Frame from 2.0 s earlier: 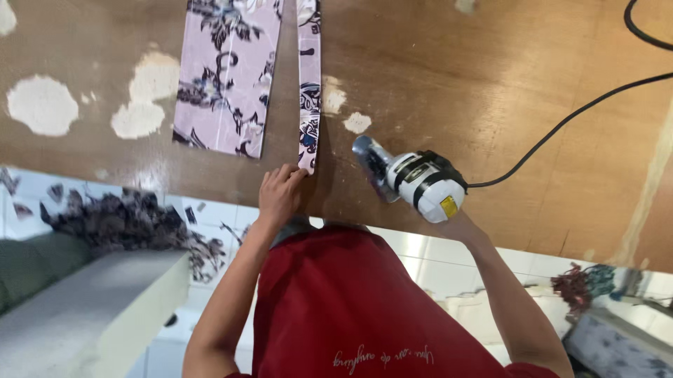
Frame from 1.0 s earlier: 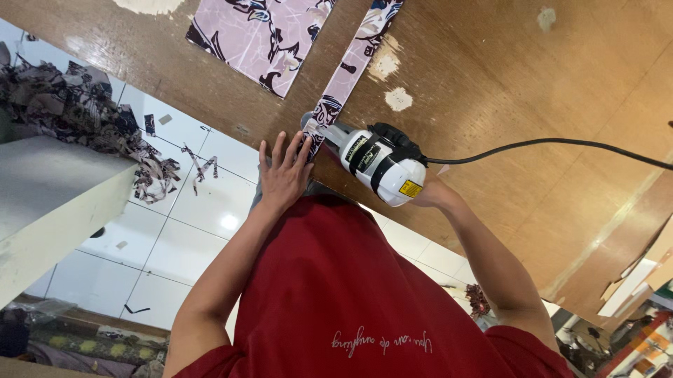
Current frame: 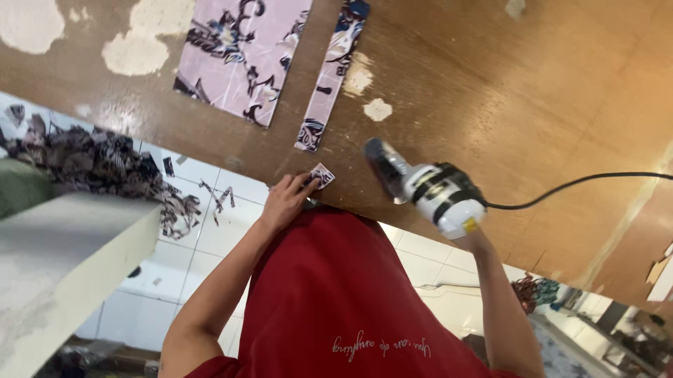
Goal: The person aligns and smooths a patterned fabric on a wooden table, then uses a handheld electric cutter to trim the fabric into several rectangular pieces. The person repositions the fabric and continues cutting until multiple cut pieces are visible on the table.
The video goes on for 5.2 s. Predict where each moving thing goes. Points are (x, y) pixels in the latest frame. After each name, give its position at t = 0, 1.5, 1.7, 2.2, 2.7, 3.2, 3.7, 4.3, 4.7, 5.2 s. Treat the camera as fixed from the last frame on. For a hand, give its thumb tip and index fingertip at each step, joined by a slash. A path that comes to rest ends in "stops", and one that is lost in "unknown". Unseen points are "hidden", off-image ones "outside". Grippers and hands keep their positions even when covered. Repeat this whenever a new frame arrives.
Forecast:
white electric fabric cutter: (433, 195) (392, 198) (377, 186) (374, 178) (352, 155) (408, 191) (497, 185) (531, 113) stops
narrow pink patterned fabric strip: (331, 76) (333, 105) (320, 127) (317, 129) (303, 145) (304, 148) (265, 151) (265, 151) (265, 151) (272, 167)
short pink and blue floral fabric strip: (319, 177) (423, 109) (423, 109) (423, 109) (423, 109) (423, 109) (423, 109) (423, 109) (423, 109) (367, 131)
dark blue patterned fabric offcut: hidden hidden hidden hidden (333, 101) (333, 101) (337, 75) (279, 150) hidden hidden
left hand: (301, 195)/(317, 177) (292, 173)/(299, 164) (275, 191)/(275, 171) (304, 165)/(296, 143) (305, 166)/(299, 144) (306, 163)/(301, 141) (332, 100)/(332, 87) (265, 165)/(263, 159) (190, 218)/(168, 213) (253, 190)/(254, 193)
right hand: (432, 221)/(437, 214) (407, 229)/(405, 215) (390, 222)/(385, 207) (379, 213)/(371, 197) (361, 187)/(352, 170) (419, 213)/(422, 207) (459, 200)/(461, 208) (435, 167)/(445, 159) (377, 163)/(388, 147) (346, 148)/(341, 143)

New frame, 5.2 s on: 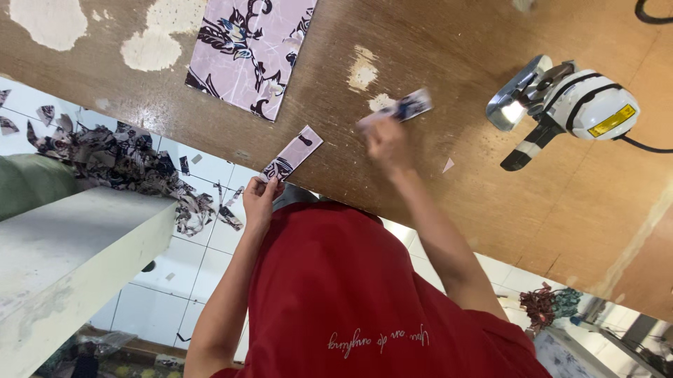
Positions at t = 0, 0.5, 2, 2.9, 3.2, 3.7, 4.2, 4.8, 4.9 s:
narrow pink patterned fabric strip: (292, 155) (292, 155) hidden hidden hidden hidden (323, 132) stops
short pink and blue floral fabric strip: (395, 111) (371, 124) (292, 157) (278, 150) (276, 152) (279, 155) (338, 162) (414, 147) (413, 142)
left hand: (273, 179)/(273, 182) (271, 174)/(268, 176) (278, 182)/(279, 179) (268, 173)/(266, 177) (265, 177)/(262, 180) (268, 177)/(261, 175) (309, 155)/(299, 138) (395, 164)/(403, 141) (403, 189)/(411, 164)
right hand: (368, 136)/(364, 130) (389, 116)/(401, 100) (332, 143)/(340, 135) (326, 139)/(328, 136) (320, 138)/(324, 137) (322, 139)/(328, 138) (387, 188)/(395, 179) (478, 202)/(480, 202) (525, 192)/(534, 194)

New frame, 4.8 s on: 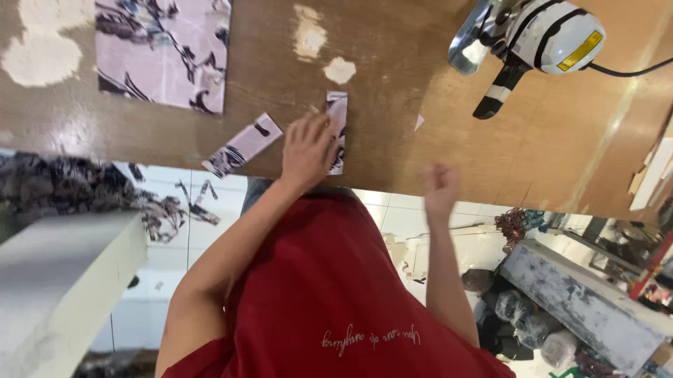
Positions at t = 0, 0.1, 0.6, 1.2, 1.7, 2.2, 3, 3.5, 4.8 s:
white electric fabric cutter: (536, 38) (536, 38) (492, 53) (448, 113) (419, 131) (418, 132) (396, 99) (463, 59) (429, 42)
short pink and blue floral fabric strip: (336, 132) (334, 127) (321, 124) (301, 143) (321, 129) (348, 97) (347, 102) (331, 118) (248, 176)
left hand: (334, 147)/(336, 122) (350, 170)/(352, 143) (313, 133)/(319, 110) (305, 113)/(314, 100) (344, 102)/(348, 82) (352, 111)/(353, 88) (349, 122)/(356, 93) (316, 147)/(293, 129) (230, 197)/(227, 189)
right hand: (428, 167)/(431, 167) (471, 149)/(480, 149) (456, 99)/(466, 92) (440, 137)/(445, 125) (433, 145)/(433, 133) (428, 152)/(426, 138) (410, 134)/(406, 113) (443, 92)/(446, 99) (272, 150)/(270, 150)

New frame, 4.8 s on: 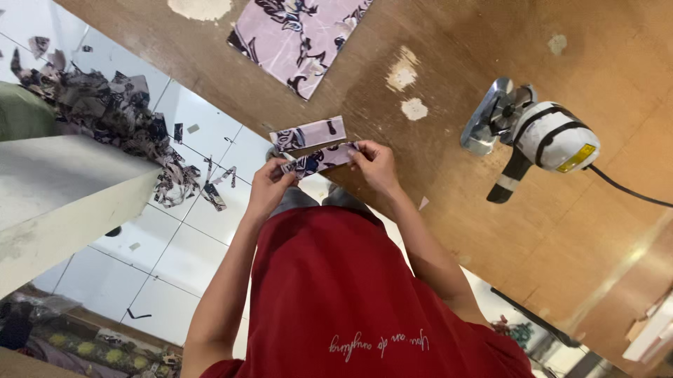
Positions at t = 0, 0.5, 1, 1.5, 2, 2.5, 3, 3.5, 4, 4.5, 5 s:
narrow pink patterned fabric strip: (308, 133) (308, 133) (331, 123) (328, 125) (276, 135) (158, 94) outside outside outside outside hidden
short pink and blue floral fabric strip: (319, 161) (305, 145) (329, 120) (327, 121) (273, 133) (153, 91) outside outside outside outside hidden
left hand: (294, 171)/(294, 163) (304, 144)/(310, 140) (305, 133)/(304, 136) (304, 139)/(301, 142) (267, 139)/(264, 133) (133, 50)/(150, 54) outside (59, 117)/(72, 125) (28, 107)/(45, 120) (40, 89)/(40, 102) (134, 90)/(144, 90)
right hand: (351, 150)/(348, 149) (314, 169)/(315, 164) (356, 117)/(359, 118) (352, 120)/(364, 116) (285, 142)/(271, 117) (159, 87)/(160, 89) (27, 6)/outside outside outside (119, 66)/(130, 58) (177, 123)/(193, 118)

